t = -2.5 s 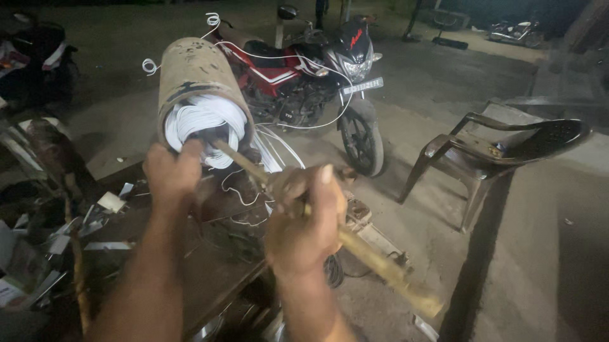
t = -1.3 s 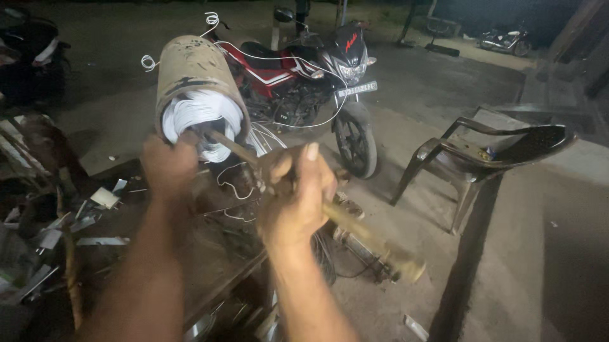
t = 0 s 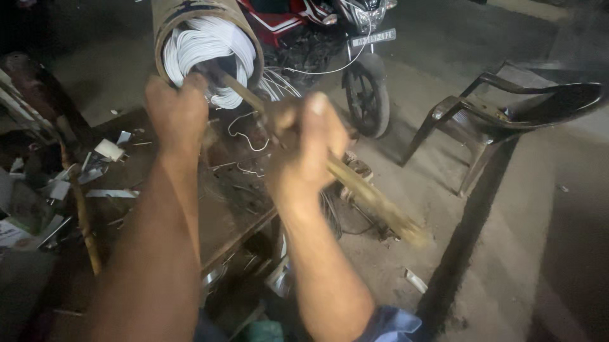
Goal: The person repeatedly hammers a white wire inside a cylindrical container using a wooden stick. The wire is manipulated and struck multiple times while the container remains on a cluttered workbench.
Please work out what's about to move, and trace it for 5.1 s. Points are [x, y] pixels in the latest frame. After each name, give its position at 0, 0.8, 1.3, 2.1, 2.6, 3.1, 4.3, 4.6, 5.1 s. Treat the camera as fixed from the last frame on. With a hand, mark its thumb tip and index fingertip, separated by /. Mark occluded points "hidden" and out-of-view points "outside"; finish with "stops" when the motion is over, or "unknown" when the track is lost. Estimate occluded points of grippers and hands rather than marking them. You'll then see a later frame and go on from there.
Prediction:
wooden stick: [319, 155] [399, 97] [396, 75] outside outside outside [352, 113] [290, 120] [353, 149]
metal cylinder with white wire windings: [205, 38] [205, 38] [205, 38] [205, 38] [205, 38] [205, 38] [201, 25] [201, 24] [195, 41]
loose coil of white wire: [281, 87] [281, 87] [281, 87] [281, 87] [281, 87] [281, 87] [271, 131] [287, 146] [267, 147]
left hand: [197, 77]/[185, 74] [195, 127]/[170, 86] [188, 115]/[170, 73] [228, 124]/[215, 66] [236, 106]/[213, 59] [231, 113]/[202, 71] [210, 137]/[165, 96] [207, 142]/[166, 105] [231, 155]/[175, 107]
right hand: [318, 102]/[288, 126] [440, 45]/[379, 74] [445, 14]/[388, 45] outside outside outside [341, 44]/[304, 74] [258, 54]/[250, 64] [500, 208]/[451, 190]

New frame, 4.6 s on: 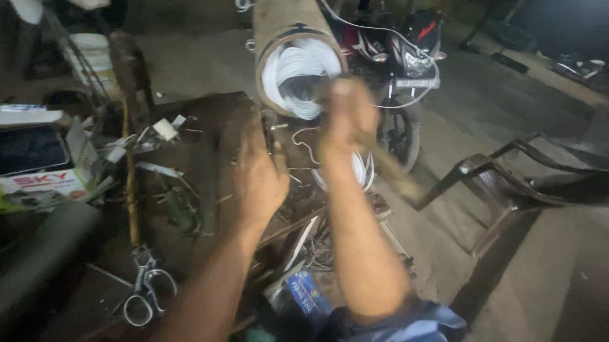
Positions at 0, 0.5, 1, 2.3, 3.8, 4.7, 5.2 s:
wooden stick: [366, 144] [429, 182] [453, 202] [400, 132] [357, 83] [362, 93] [480, 215]
metal cylinder with white wire windings: [297, 46] [272, 63] [285, 96] [303, 57] [312, 64] [324, 63] [300, 58]
loose coil of white wire: [354, 166] [343, 162] [347, 165] [253, 142] [230, 102] [236, 111] [236, 111]
left hand: [276, 147]/[253, 108] [294, 163]/[261, 112] [297, 151]/[253, 110] [255, 296]/[257, 283] [307, 114]/[311, 101] [305, 144]/[303, 122] [294, 147]/[288, 124]
right hand: [356, 83]/[342, 89] [586, 263]/[528, 238] [592, 301]/[529, 283] [383, 136]/[385, 126] [334, 104]/[355, 88] [341, 112]/[363, 90] [405, 143]/[399, 149]

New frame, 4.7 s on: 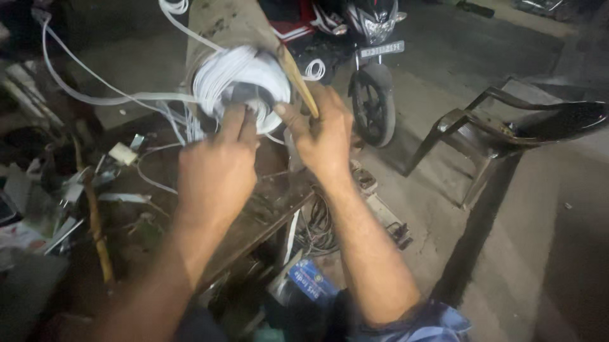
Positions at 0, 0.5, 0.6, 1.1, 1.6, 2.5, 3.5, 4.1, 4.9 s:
wooden stick: [297, 81] [424, 187] [436, 215] [349, 178] [303, 161] [332, 209] [317, 191] [334, 211] [352, 231]
metal cylinder with white wire windings: [236, 59] [208, 57] [208, 57] [221, 64] [219, 58] [234, 51] [234, 51] [234, 51] [245, 55]
left hand: [252, 144]/[247, 121] [233, 150]/[219, 128] [207, 140]/[173, 117] [247, 151]/[184, 93] [246, 153]/[177, 92] [328, 170]/[304, 151] [344, 153]/[320, 161] [355, 172]/[326, 178] [233, 66]/[223, 24]
right hand: [280, 105]/[298, 78] [339, 127]/[341, 133] [358, 140]/[354, 139] [317, 146]/[305, 117] [247, 113]/[235, 102] [365, 269]/[338, 211] [350, 245]/[322, 175] [370, 311]/[354, 268] [362, 274]/[339, 239]

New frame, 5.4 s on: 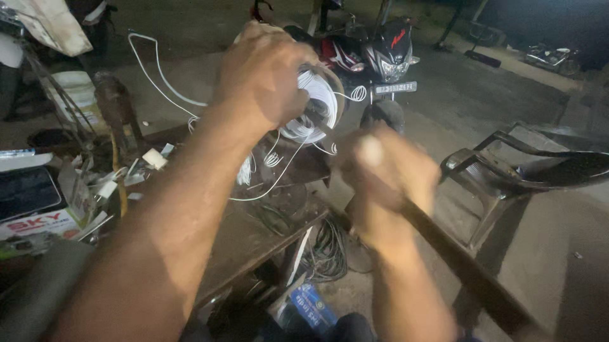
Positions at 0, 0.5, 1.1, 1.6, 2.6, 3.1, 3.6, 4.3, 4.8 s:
wooden stick: [404, 204] [426, 228] [418, 241] [429, 221] [450, 174] [442, 172] [449, 172] [407, 176] [448, 187]
metal cylinder with white wire windings: [290, 85] [287, 81] [287, 84] [275, 87] [265, 87] [261, 87] [279, 89] [274, 91] [270, 90]
loose coil of white wire: [245, 166] [245, 166] [256, 163] [246, 158] [237, 153] stops
left hand: [300, 90]/[312, 61] [300, 89]/[319, 67] [307, 101]/[336, 84] [281, 102]/[300, 61] [271, 102]/[264, 67] [258, 101]/[244, 88] [275, 103]/[265, 94] [267, 101]/[253, 97] [267, 104]/[255, 90]
right hand: [362, 151]/[343, 160] [411, 200]/[409, 202] [567, 319]/[489, 308] [593, 298]/[516, 272] [486, 142]/[412, 161] [459, 129]/[395, 154] [495, 154]/[489, 130] [442, 140]/[382, 152] [514, 156]/[431, 186]

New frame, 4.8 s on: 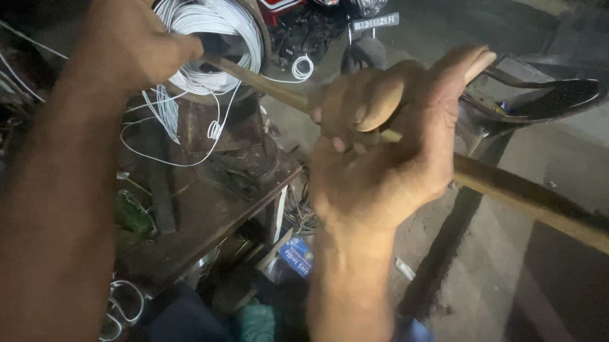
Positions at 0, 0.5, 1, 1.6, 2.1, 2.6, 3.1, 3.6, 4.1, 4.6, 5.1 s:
wooden stick: [400, 141] [413, 189] [424, 91] [432, 75] [438, 72] [442, 83] [421, 62] [416, 54] [444, 97] [481, 142] [378, 127]
metal cylinder with white wire windings: [209, 33] [207, 28] [205, 23] [204, 31] [215, 28] [212, 26] [212, 26] [210, 38] [216, 22] [236, 22] [244, 15]
loose coil of white wire: [166, 114] [166, 114] [166, 114] [166, 114] [166, 114] [166, 114] [166, 114] [166, 114] [166, 114] [155, 139] [45, 96]
left hand: [195, 50]/[177, 32] [197, 48]/outside [190, 56]/outside [189, 61]/outside [197, 59]/outside [194, 56]/outside [199, 61]/outside [183, 64]/outside [199, 48]/outside [235, 46]/outside [246, 27]/[258, 10]
right hand: [487, 87]/[377, 140] [514, 149]/[434, 166] [602, 70]/[489, 108] outside/[500, 71] outside/[512, 71] outside/[514, 84] [583, 9]/[471, 56] outside/[475, 50] outside/[522, 125] outside/[590, 236] [480, 187]/[461, 177]

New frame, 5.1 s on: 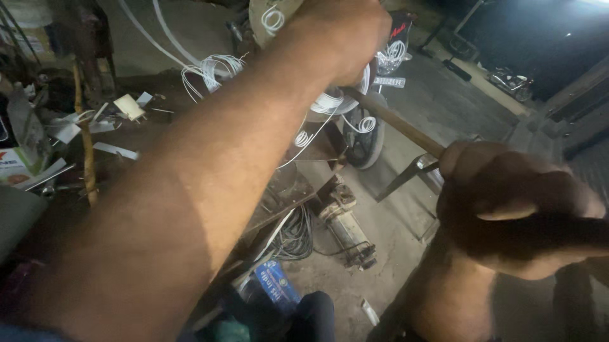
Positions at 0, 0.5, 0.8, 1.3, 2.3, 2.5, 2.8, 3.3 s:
wooden stick: [466, 166] [422, 185] [417, 204] [429, 248] [217, 208] [218, 205] [214, 195] [221, 168]
metal cylinder with white wire windings: [314, 48] [312, 48] [315, 47] [303, 37] [305, 44] stops
left hand: [342, 62]/[355, 53] [347, 65]/[359, 50] [348, 64]/[355, 53] [343, 65]/[369, 34] [214, 193]/[203, 175] [206, 199]/[199, 181] [188, 202]/[185, 182] [206, 178]/[204, 161]
right hand: [554, 223]/[540, 214] [473, 251]/[468, 214] [453, 282]/[417, 269] [370, 295]/[361, 277] [217, 284]/[220, 268] [213, 241]/[216, 230] [206, 236]/[206, 222] [234, 196]/[228, 166]

